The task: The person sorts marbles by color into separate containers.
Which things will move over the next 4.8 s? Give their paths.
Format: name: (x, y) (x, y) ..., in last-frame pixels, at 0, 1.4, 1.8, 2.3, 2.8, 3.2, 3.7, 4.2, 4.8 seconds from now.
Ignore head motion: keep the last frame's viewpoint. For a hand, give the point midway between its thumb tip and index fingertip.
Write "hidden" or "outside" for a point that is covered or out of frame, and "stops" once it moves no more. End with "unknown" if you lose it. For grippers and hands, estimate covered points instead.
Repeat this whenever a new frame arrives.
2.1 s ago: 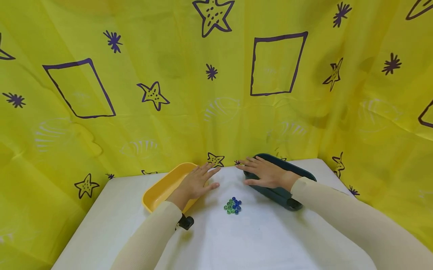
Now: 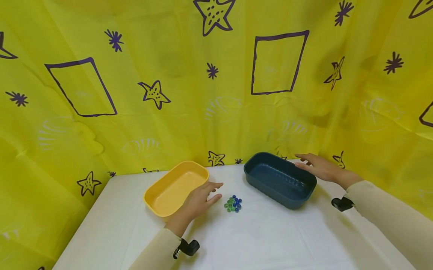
left hand: (226, 191) (224, 196) (224, 197) (225, 197) (227, 199) (229, 202) (230, 204) stops
right hand: (299, 160) (309, 169) (312, 170) stops

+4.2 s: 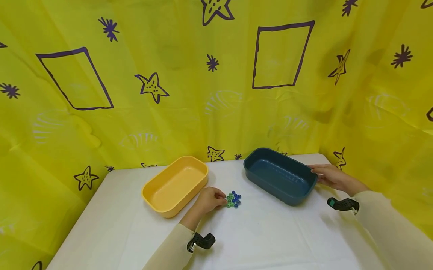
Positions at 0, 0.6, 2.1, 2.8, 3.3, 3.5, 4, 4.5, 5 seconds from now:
green glass marble: (226, 201) (225, 201) (224, 198) (225, 195) (228, 190) (230, 189) (235, 188) (242, 187) (247, 182)
left hand: (229, 202) (229, 202) (228, 199) (228, 195) (230, 191) (232, 190) (236, 188) (242, 187) (248, 182)

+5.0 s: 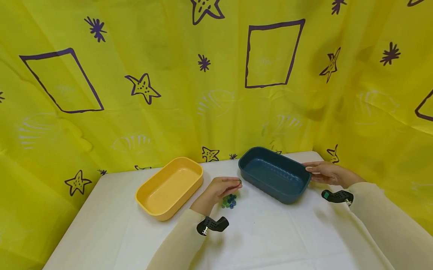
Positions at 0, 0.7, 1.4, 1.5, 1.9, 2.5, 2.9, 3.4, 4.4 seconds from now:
green glass marble: (240, 182) (247, 180) (254, 176) (256, 175) (258, 175) (267, 165) stops
left hand: (243, 182) (250, 179) (258, 175) (260, 175) (263, 174) (263, 174) (262, 174) (244, 178) (223, 198)

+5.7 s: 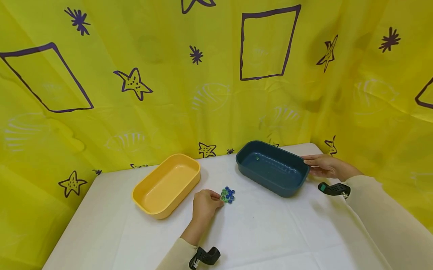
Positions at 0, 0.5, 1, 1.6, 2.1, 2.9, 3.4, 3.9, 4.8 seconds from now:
green glass marble: (222, 202) (221, 201) (221, 200) (220, 199) (220, 198) (221, 195) (222, 191) (225, 188) (230, 180)
left hand: (226, 202) (225, 202) (225, 201) (223, 200) (222, 200) (222, 196) (225, 192) (227, 188) (233, 179)

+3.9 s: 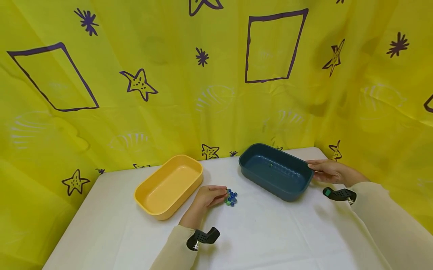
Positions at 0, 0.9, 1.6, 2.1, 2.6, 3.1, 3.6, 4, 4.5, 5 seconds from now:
green glass marble: (227, 191) (233, 182) (237, 177) (243, 174) (250, 173) (254, 173) (255, 172) (257, 171) (289, 181) (289, 181)
left hand: (230, 190) (236, 182) (239, 177) (246, 174) (253, 173) (257, 173) (258, 172) (258, 171) (255, 171) (242, 175)

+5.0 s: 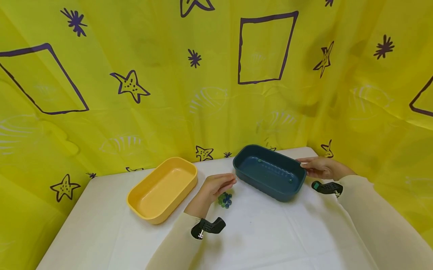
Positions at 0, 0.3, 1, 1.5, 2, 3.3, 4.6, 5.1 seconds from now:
green glass marble: (220, 199) (220, 199) (220, 199) (220, 199) (220, 198) (219, 196) (223, 186) (229, 183)
left hand: (236, 176) (225, 181) (219, 193) (221, 195) (222, 197) (220, 195) (224, 185) (230, 182)

